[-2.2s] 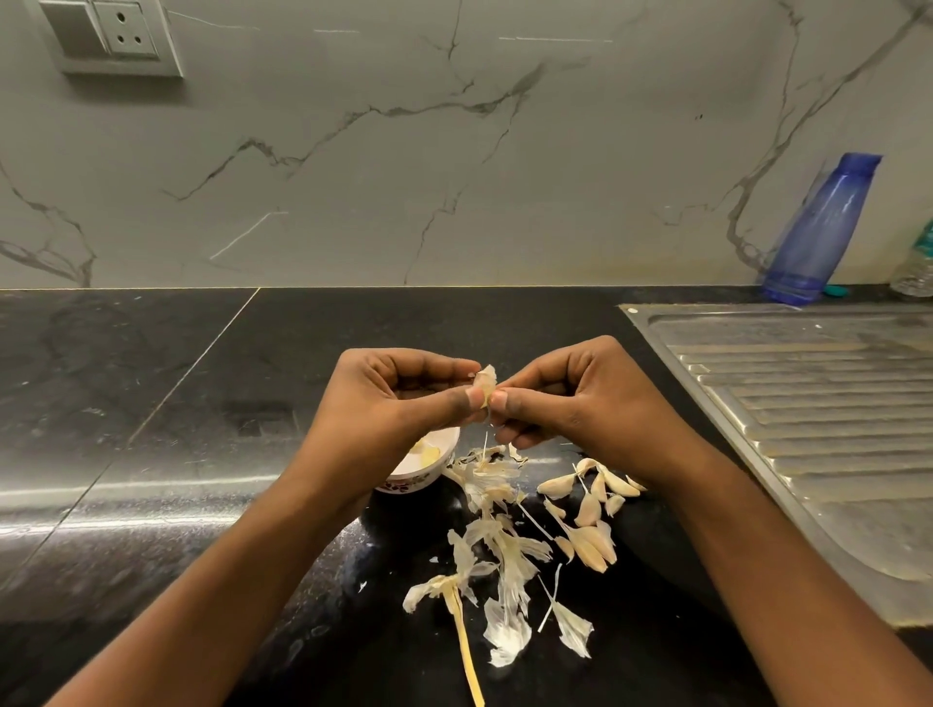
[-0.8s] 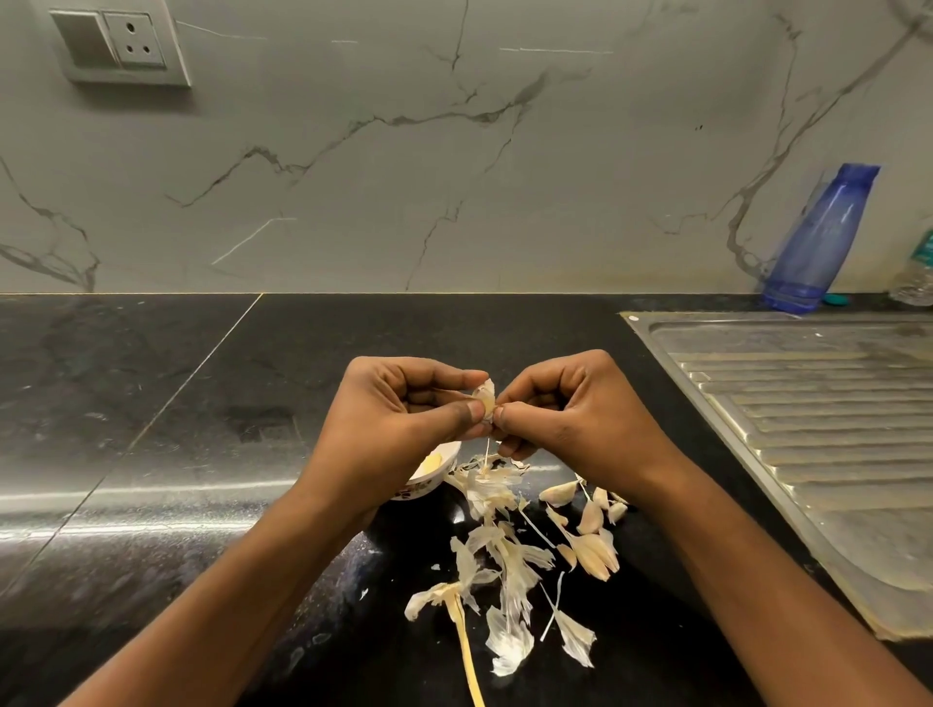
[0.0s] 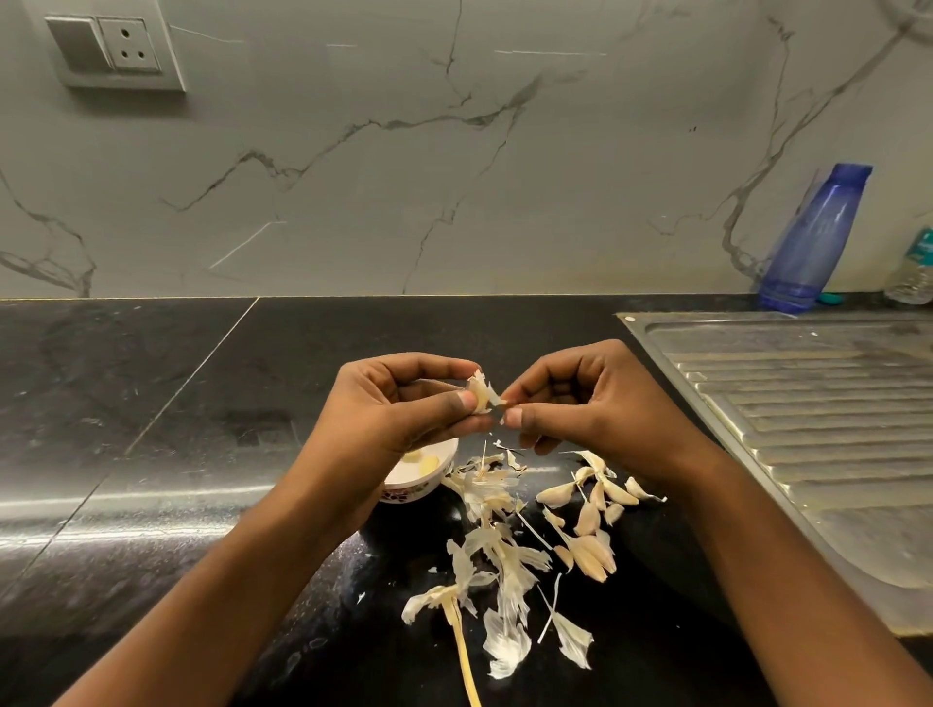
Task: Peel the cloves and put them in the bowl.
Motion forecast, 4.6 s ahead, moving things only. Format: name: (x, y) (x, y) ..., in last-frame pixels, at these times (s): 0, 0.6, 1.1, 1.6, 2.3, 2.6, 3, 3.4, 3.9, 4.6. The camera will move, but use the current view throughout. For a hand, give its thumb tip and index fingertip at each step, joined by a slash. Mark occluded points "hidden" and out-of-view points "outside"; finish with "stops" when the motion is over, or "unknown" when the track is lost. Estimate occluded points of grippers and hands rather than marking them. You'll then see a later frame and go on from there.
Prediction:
garlic clove: (480, 394) (482, 399) (478, 408) (478, 414) (480, 401) (479, 395) (482, 394) stops
left hand: (467, 408)/(472, 377) (479, 416)/(477, 393) (479, 420)/(484, 397) (484, 425)/(485, 402) (481, 414)/(476, 392) stops
right hand: (516, 412)/(512, 405) (502, 407)/(497, 396) (494, 413)/(491, 410) (496, 416)/(495, 415) (496, 398)/(495, 400) stops

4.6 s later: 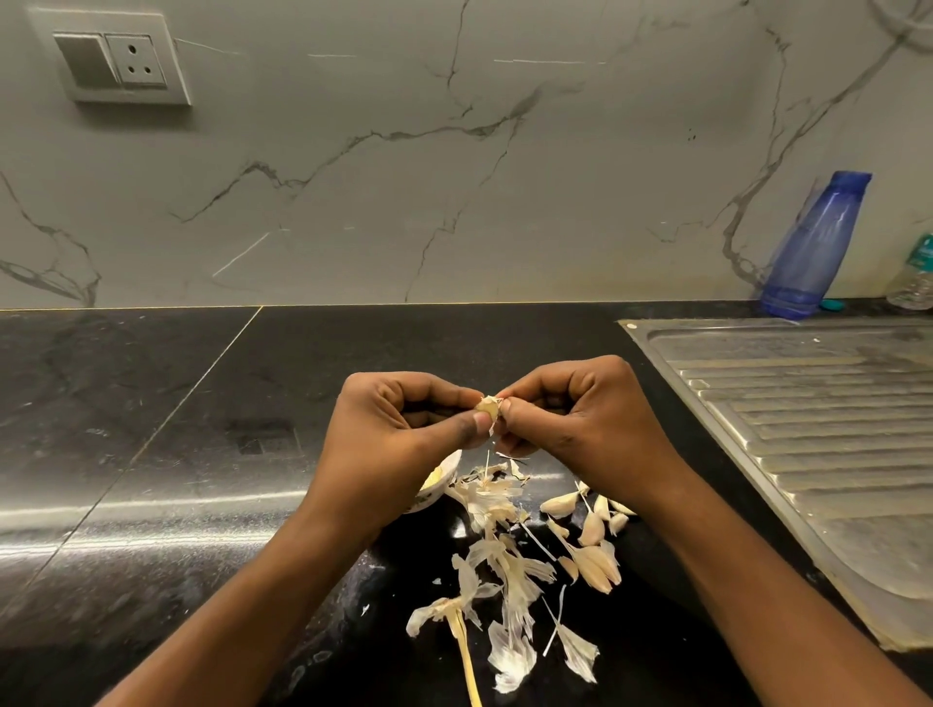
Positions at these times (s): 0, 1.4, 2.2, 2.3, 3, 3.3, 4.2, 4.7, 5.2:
left hand: (482, 426)/(478, 402) (473, 420)/(484, 395) (470, 412)/(485, 386) (471, 413)/(487, 389) (470, 415)/(485, 395) (479, 428)/(493, 386) (473, 411)/(490, 380) (475, 413)/(480, 386) (479, 420)/(484, 393)
right hand: (504, 409)/(500, 404) (512, 419)/(498, 412) (517, 404)/(505, 406) (515, 408)/(503, 406) (513, 408)/(506, 408) (517, 400)/(510, 401) (524, 391)/(518, 394) (517, 404)/(506, 404) (513, 413)/(507, 412)

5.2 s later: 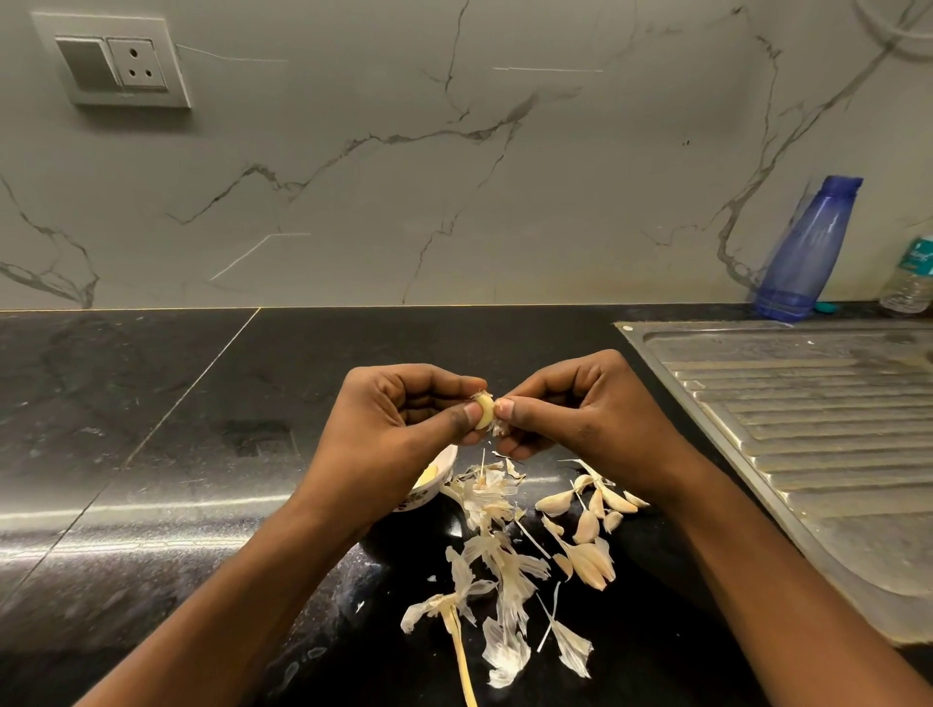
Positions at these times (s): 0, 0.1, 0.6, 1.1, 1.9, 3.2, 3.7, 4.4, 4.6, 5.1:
left hand: (474, 417)/(479, 390) (473, 416)/(478, 390) (471, 409)/(482, 382) (469, 409)/(473, 384) (468, 405)/(477, 379) (460, 396)/(472, 379) (467, 403)/(470, 392) (467, 408)/(471, 393) (468, 413)/(472, 398) (463, 406)/(480, 385)
right hand: (508, 410)/(502, 410) (510, 409)/(502, 409) (510, 399)/(508, 400) (504, 412)/(498, 398) (509, 399)/(500, 391) (512, 401)/(510, 388) (499, 412)/(492, 402) (505, 415)/(493, 405) (504, 418)/(493, 410) (507, 402)/(502, 400)

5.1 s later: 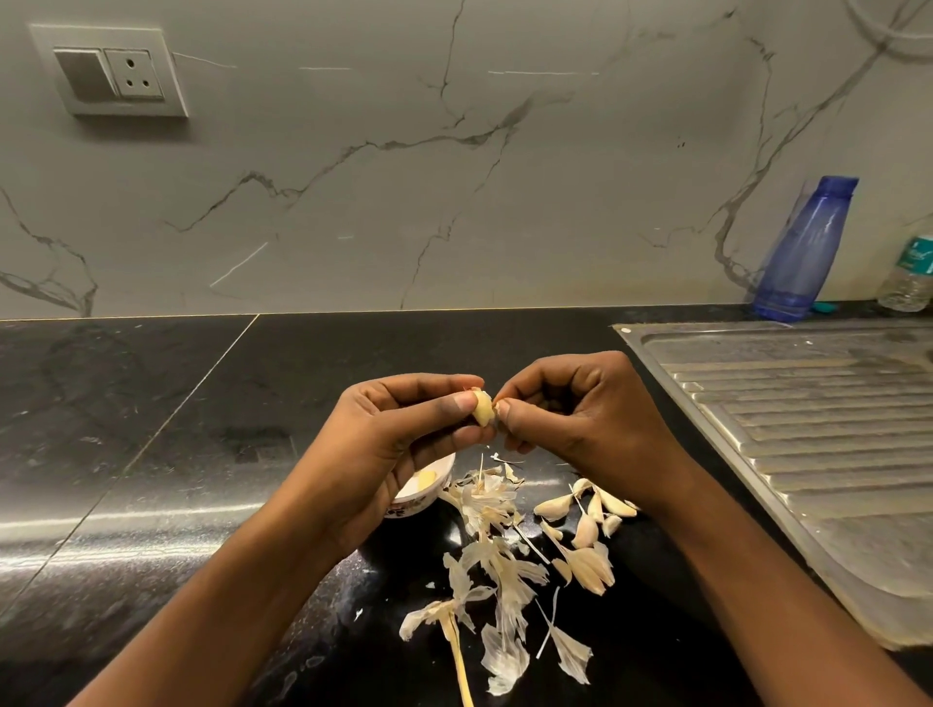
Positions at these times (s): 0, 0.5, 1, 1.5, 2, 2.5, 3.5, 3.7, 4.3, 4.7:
left hand: (460, 412)/(477, 391) (469, 423)/(478, 397) (469, 425)/(472, 401) (467, 424)/(470, 400) (474, 426)/(476, 401) (473, 429)/(479, 399) (463, 420)/(475, 392) (463, 421)/(469, 389) (468, 425)/(469, 398) (461, 416)/(471, 389)
right hand: (504, 407)/(499, 405) (498, 422)/(492, 417) (494, 429)/(492, 424) (497, 422)/(489, 422) (499, 418)/(494, 423) (499, 417)/(494, 421) (506, 410)/(502, 412) (499, 428)/(496, 416) (494, 421)/(489, 421) (494, 415)/(493, 417)

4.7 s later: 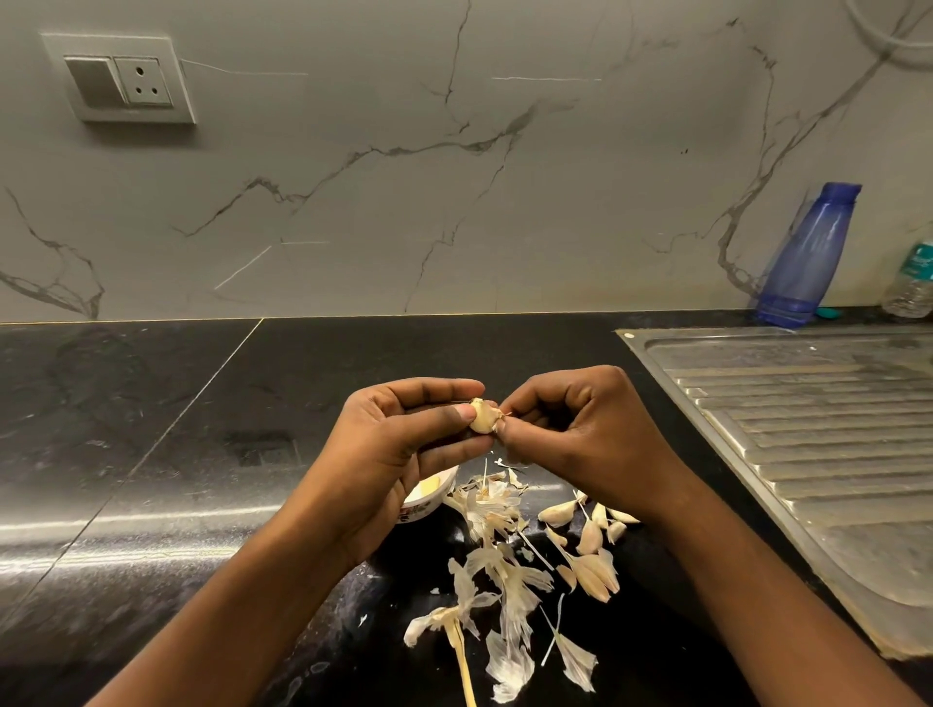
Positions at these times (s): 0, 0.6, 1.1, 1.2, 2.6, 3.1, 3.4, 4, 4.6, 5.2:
garlic clove: (484, 415) (485, 427) (489, 425) (490, 427) (491, 427) (484, 417) (474, 413) (407, 468) hidden hidden
garlic clove: (557, 515) (557, 515) (557, 515) (557, 515) (557, 515) (557, 515) (557, 515) (557, 515) (557, 515) (518, 424)
left hand: (466, 422)/(476, 395) (475, 431)/(483, 388) (483, 432)/(483, 395) (484, 440)/(486, 407) (484, 442)/(488, 412) (469, 431)/(481, 397) (459, 427)/(468, 396) (410, 424)/(400, 426) (497, 490)/(496, 470) (509, 462)/(502, 445)
right hand: (499, 420)/(498, 422) (521, 405)/(524, 412) (512, 425)/(508, 418) (506, 430)/(504, 422) (514, 418)/(509, 428) (525, 413)/(525, 426) (514, 476)/(511, 461) (506, 456)/(504, 460) (566, 493)/(549, 479) (532, 438)/(522, 414)

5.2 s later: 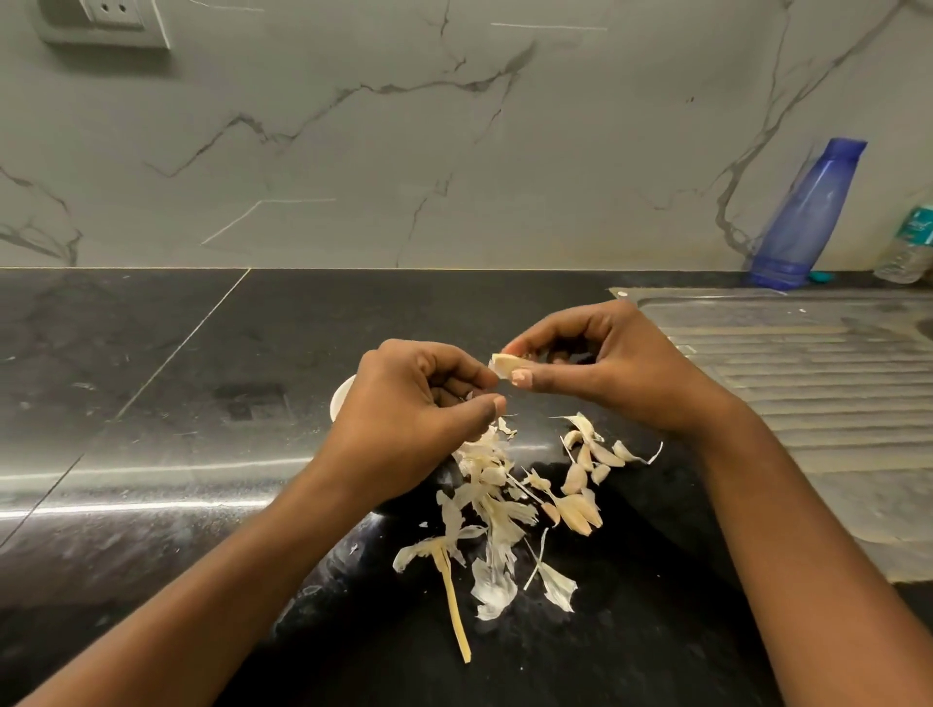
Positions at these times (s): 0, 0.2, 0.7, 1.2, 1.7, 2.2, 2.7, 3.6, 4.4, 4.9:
garlic clove: (509, 366) (498, 349) (482, 375) (481, 378) (481, 382) (481, 386) (478, 378) (479, 366) (483, 364) (488, 376)
left hand: (499, 402)/(492, 387) (489, 377)/(487, 364) (470, 378)/(483, 363) (468, 380)/(480, 365) (472, 383)/(482, 369) (473, 384)/(484, 376) (463, 378)/(475, 365) (481, 396)/(489, 361) (477, 394)/(492, 367) (482, 402)/(498, 377)
right hand: (522, 379)/(512, 357) (523, 367)/(515, 347) (498, 381)/(491, 376) (498, 377)/(493, 377) (491, 380)/(490, 382) (490, 384)/(486, 388) (499, 373)/(490, 378) (497, 369)/(495, 372) (510, 371)/(502, 368) (506, 380)/(496, 379)

